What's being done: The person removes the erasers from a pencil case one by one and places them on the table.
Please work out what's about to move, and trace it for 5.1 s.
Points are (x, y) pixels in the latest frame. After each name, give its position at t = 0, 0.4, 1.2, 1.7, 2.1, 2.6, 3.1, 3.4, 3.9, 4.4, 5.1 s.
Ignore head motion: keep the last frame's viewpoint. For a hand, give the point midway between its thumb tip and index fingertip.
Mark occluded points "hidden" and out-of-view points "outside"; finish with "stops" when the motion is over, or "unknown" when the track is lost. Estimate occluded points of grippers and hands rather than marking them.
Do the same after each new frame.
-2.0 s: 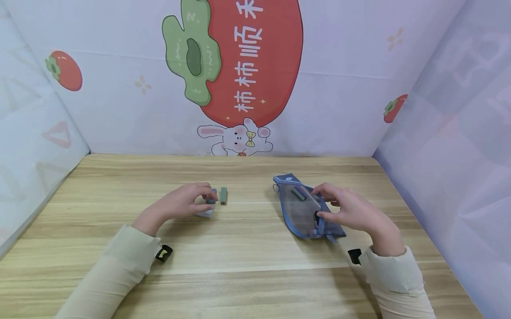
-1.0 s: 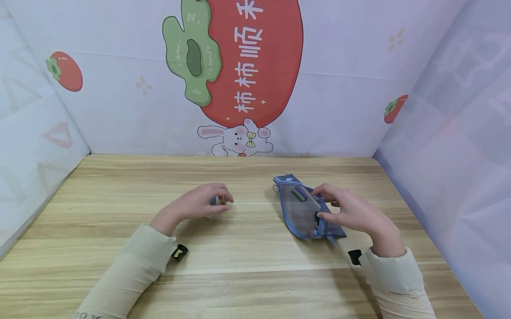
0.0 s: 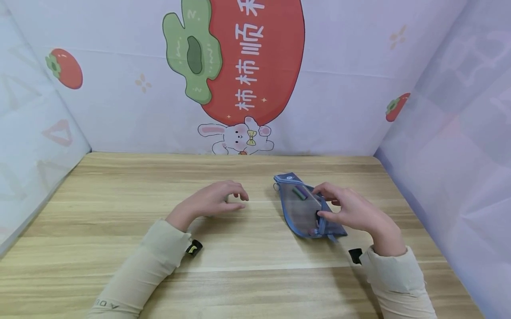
left hand: (245, 206) (256, 205) (274, 204) (286, 209) (294, 212) (303, 214) (312, 221) (315, 225) (315, 228) (313, 231) (309, 228)

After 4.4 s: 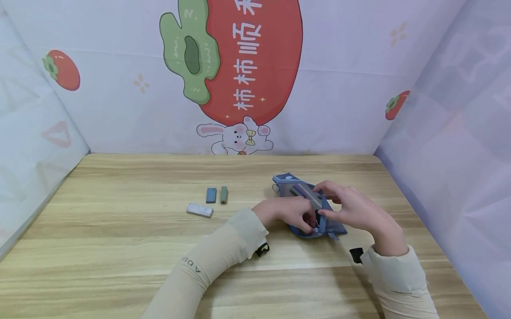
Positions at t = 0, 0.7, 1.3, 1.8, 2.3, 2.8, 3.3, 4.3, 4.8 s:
pink eraser: hidden (312, 228) (311, 227) (310, 226) (310, 225) (307, 227) (302, 228) (295, 230) (289, 231)
left hand: (313, 231) (309, 228) (307, 229) (305, 228) (305, 227) (301, 228) (298, 229) (291, 232) (284, 234)

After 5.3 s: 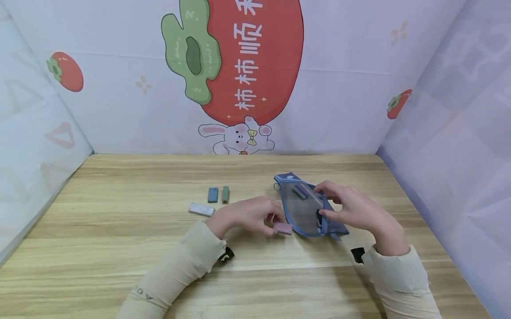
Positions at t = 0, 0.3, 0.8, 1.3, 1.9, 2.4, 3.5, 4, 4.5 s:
pink eraser: (283, 228) (280, 227) (277, 227) (273, 226) (265, 224) (255, 219) (235, 211) (228, 208) (227, 209)
left hand: (279, 230) (276, 229) (272, 230) (268, 229) (261, 226) (251, 223) (230, 215) (224, 212) (222, 213)

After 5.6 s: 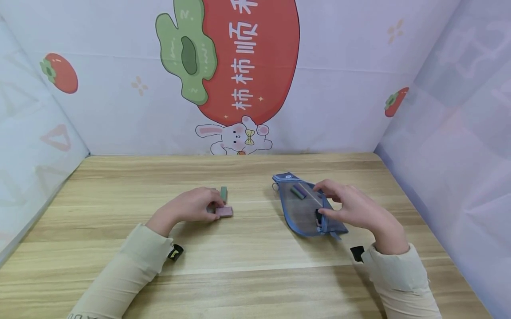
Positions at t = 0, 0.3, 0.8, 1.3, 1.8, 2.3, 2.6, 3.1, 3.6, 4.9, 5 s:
left hand: (219, 216) (219, 217) (220, 217) (217, 212) (224, 208) (236, 208) (241, 208) (250, 210) (258, 212) (290, 213) (294, 213)

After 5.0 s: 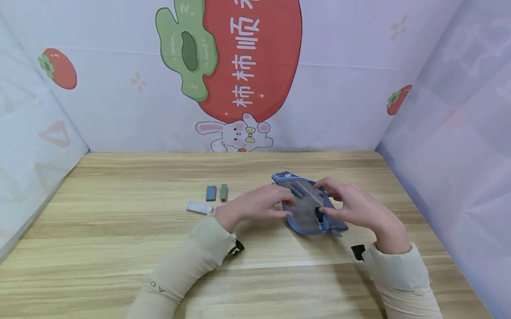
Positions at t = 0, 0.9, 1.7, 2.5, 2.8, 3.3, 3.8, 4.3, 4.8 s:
black eraser: (319, 213) (319, 213) (313, 211) (313, 214) (312, 215) (312, 216) (312, 217) (310, 218) (307, 219)
left hand: (295, 212) (314, 216) (321, 217) (318, 219) (317, 220) (317, 222) (317, 222) (316, 224) (314, 225)

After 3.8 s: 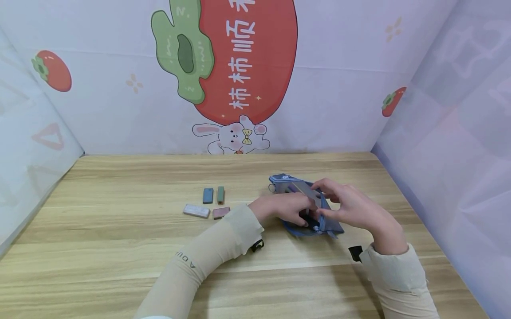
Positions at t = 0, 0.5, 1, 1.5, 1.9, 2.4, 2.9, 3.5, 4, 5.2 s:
black eraser: (309, 218) (307, 219) (304, 221) (302, 221) (299, 219) (294, 214) (288, 214) (278, 216) (270, 213) (250, 212)
left hand: (314, 223) (313, 225) (310, 227) (307, 224) (302, 221) (297, 216) (291, 215) (281, 220) (272, 215) (251, 216)

